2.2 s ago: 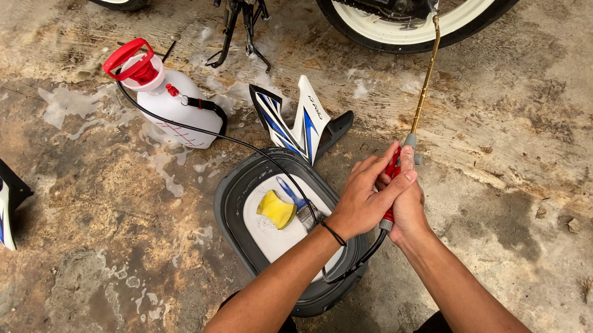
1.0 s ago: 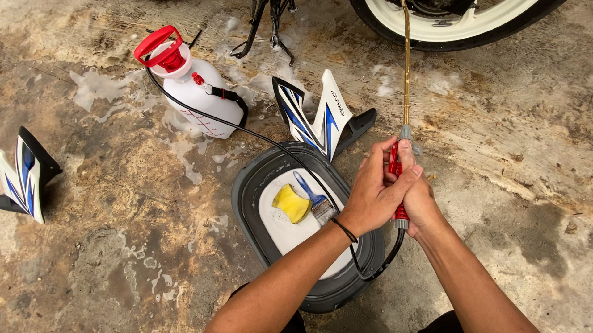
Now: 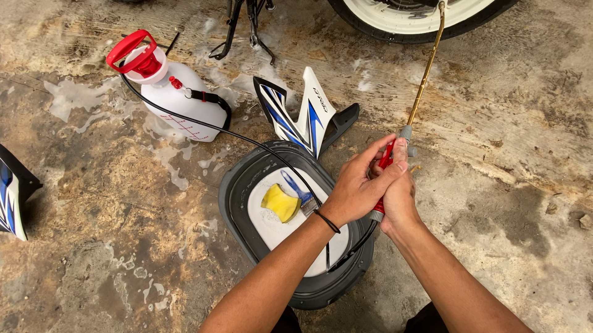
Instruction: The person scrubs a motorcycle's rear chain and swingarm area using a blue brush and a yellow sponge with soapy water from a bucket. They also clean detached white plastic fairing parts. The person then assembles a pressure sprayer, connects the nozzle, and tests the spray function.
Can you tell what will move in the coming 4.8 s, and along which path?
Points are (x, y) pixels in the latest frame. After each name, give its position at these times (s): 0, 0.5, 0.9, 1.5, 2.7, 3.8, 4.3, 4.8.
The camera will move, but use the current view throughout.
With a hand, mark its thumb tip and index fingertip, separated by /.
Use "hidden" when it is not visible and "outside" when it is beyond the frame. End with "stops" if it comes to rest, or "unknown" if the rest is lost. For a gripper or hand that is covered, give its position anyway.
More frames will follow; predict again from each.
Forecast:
brass spray wand with red handle: (406, 132) (397, 120) (409, 122) (424, 125) (429, 138) (319, 136) (318, 137) (324, 155)
left hand: (405, 166)/(395, 135) (402, 164)/(385, 126) (408, 165)/(397, 126) (413, 167)/(407, 127) (420, 173)/(415, 135) (315, 131)/(332, 138) (312, 132)/(330, 139) (271, 94)/(282, 97)
right hand: (405, 144)/(372, 157) (396, 137)/(366, 165) (407, 138)/(369, 155) (418, 139)/(377, 157) (424, 146)/(383, 154) (325, 147)/(324, 174) (325, 147)/(321, 175) (330, 165)/(337, 192)

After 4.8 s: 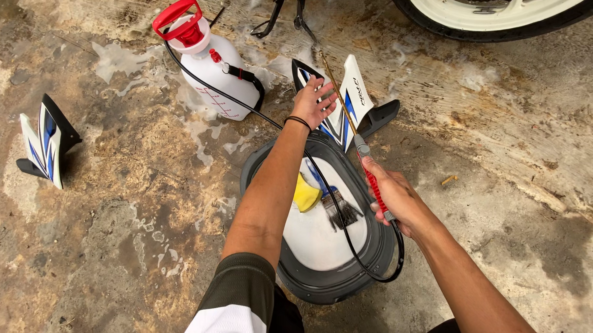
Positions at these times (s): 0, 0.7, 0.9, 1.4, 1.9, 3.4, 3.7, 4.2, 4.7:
brass spray wand with red handle: (360, 143) (362, 164) (362, 163) (364, 161) (371, 147) (367, 138) (361, 139) (365, 131) (368, 124)
left hand: (312, 70)/(323, 74) (313, 50)/(323, 52) (313, 45)/(321, 51) (314, 49)/(322, 54) (341, 36)/(346, 36) (335, 24)/(338, 16) (319, 25)/(322, 15) (332, 21)/(334, 1) (340, 42)/(341, 28)
right hand: (365, 154)/(369, 185) (375, 182)/(375, 217) (374, 181)/(376, 218) (374, 179)/(375, 216) (379, 170)/(372, 202) (375, 165)/(368, 196) (372, 164)/(365, 188) (374, 159)/(371, 194) (375, 149)/(375, 182)

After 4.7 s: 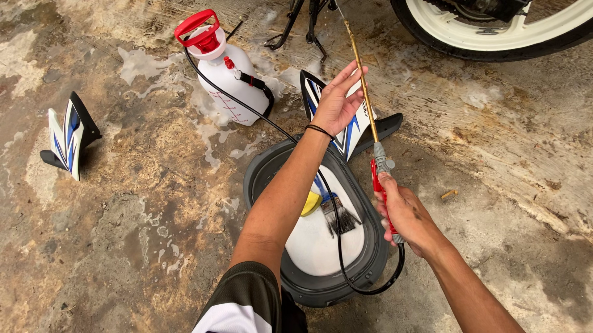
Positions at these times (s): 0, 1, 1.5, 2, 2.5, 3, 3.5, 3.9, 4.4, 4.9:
brass spray wand with red handle: (379, 150) (376, 153) (374, 156) (376, 158) (381, 147) (381, 146) (384, 143) (385, 137) stops
left hand: (356, 74)/(358, 62) (355, 91)/(355, 82) (353, 99)/(354, 92) (357, 105)/(359, 101) (366, 88)/(369, 78) (364, 90)/(366, 79) (370, 84)/(372, 72) (372, 75)/(373, 60) (373, 83)/(375, 74) (374, 83)/(382, 75)
right hand: (385, 173)/(384, 206) (380, 171)/(381, 201) (378, 174)/(379, 201) (381, 174)/(382, 203) (384, 167)/(378, 196) (385, 166)/(380, 196) (387, 164)/(379, 192) (388, 161)/(379, 188) (389, 162)/(380, 188) (390, 158)/(385, 189)

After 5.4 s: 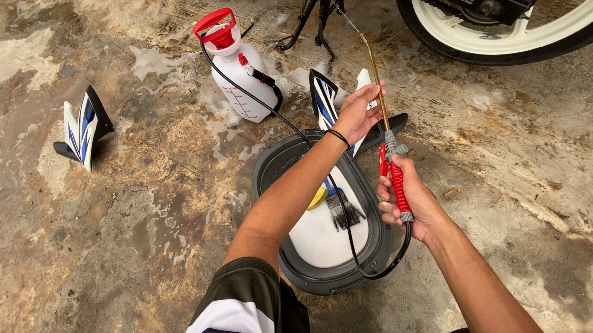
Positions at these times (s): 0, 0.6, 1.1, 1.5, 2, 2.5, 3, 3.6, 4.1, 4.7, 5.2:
brass spray wand with red handle: (389, 138) (379, 134) (388, 156) (389, 183) (399, 188) (399, 188) (398, 191) (391, 132) (420, 108) (507, 82) (499, 80)
left hand: (377, 86)/(385, 81) (361, 76)/(371, 69) (325, 59)/(329, 57) (319, 59)/(326, 64) (317, 57)/(326, 62) (320, 58)/(330, 62) (324, 54)/(333, 58) (385, 83)/(397, 77) (416, 98)/(433, 92) (468, 128)/(487, 83) (470, 122)/(487, 85)
right hand: (398, 153)/(390, 185) (383, 160)/(373, 183) (394, 183)/(394, 208) (392, 211)/(397, 226) (401, 214)/(416, 215) (402, 216)/(420, 214) (402, 219)/(424, 212) (386, 159)/(385, 174) (408, 142)/(403, 165) (495, 124)/(457, 143) (488, 122)/(456, 148)

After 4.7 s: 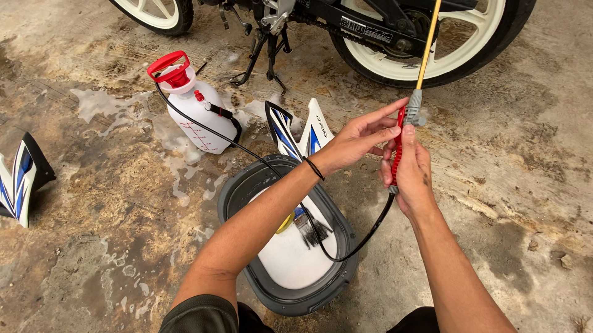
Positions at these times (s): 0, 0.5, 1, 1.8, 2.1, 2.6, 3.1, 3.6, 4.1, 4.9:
brass spray wand with red handle: (416, 98) (410, 97) (439, 92) (467, 95) (460, 97) (465, 102) (473, 109) (487, 122) (492, 117) (479, 107)
left hand: (395, 135)/(403, 99) (395, 130)/(403, 101) (412, 138)/(421, 96) (424, 155)/(437, 112) (424, 157)/(435, 108) (422, 152)/(433, 116) (431, 156)/(443, 121) (438, 162)/(455, 137) (435, 160)/(454, 142) (428, 160)/(445, 141)
right hand: (413, 130)/(389, 148) (408, 129)/(389, 152) (431, 122)/(402, 145) (453, 125)/(421, 143) (449, 127)/(417, 147) (451, 129)/(418, 148) (460, 131)/(426, 148) (475, 135)/(439, 150) (476, 134)/(441, 150) (466, 131)/(430, 152)

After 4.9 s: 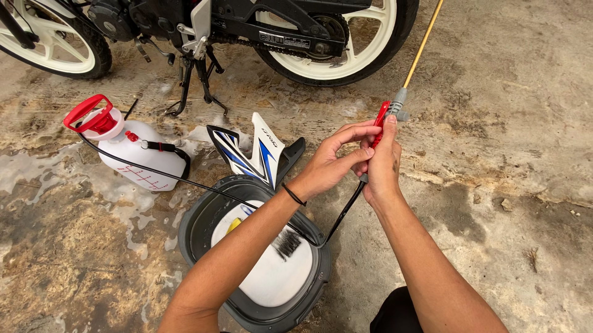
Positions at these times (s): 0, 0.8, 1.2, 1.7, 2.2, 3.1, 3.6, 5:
brass spray wand with red handle: (400, 96) (374, 104) (360, 103) (353, 98) (365, 90) (360, 75) (346, 70) (370, 74)
left hand: (369, 151)/(379, 131) (360, 148)/(364, 134) (352, 145)/(353, 137) (351, 144)/(350, 133) (360, 152)/(357, 127) (353, 146)/(352, 114) (352, 148)/(345, 114) (356, 150)/(359, 121)
right hand: (395, 119)/(370, 143) (372, 122)/(356, 147) (361, 124)/(347, 152) (357, 122)/(344, 150) (369, 115)/(353, 141) (360, 102)/(356, 120) (355, 103)/(356, 113) (370, 104)/(372, 116)

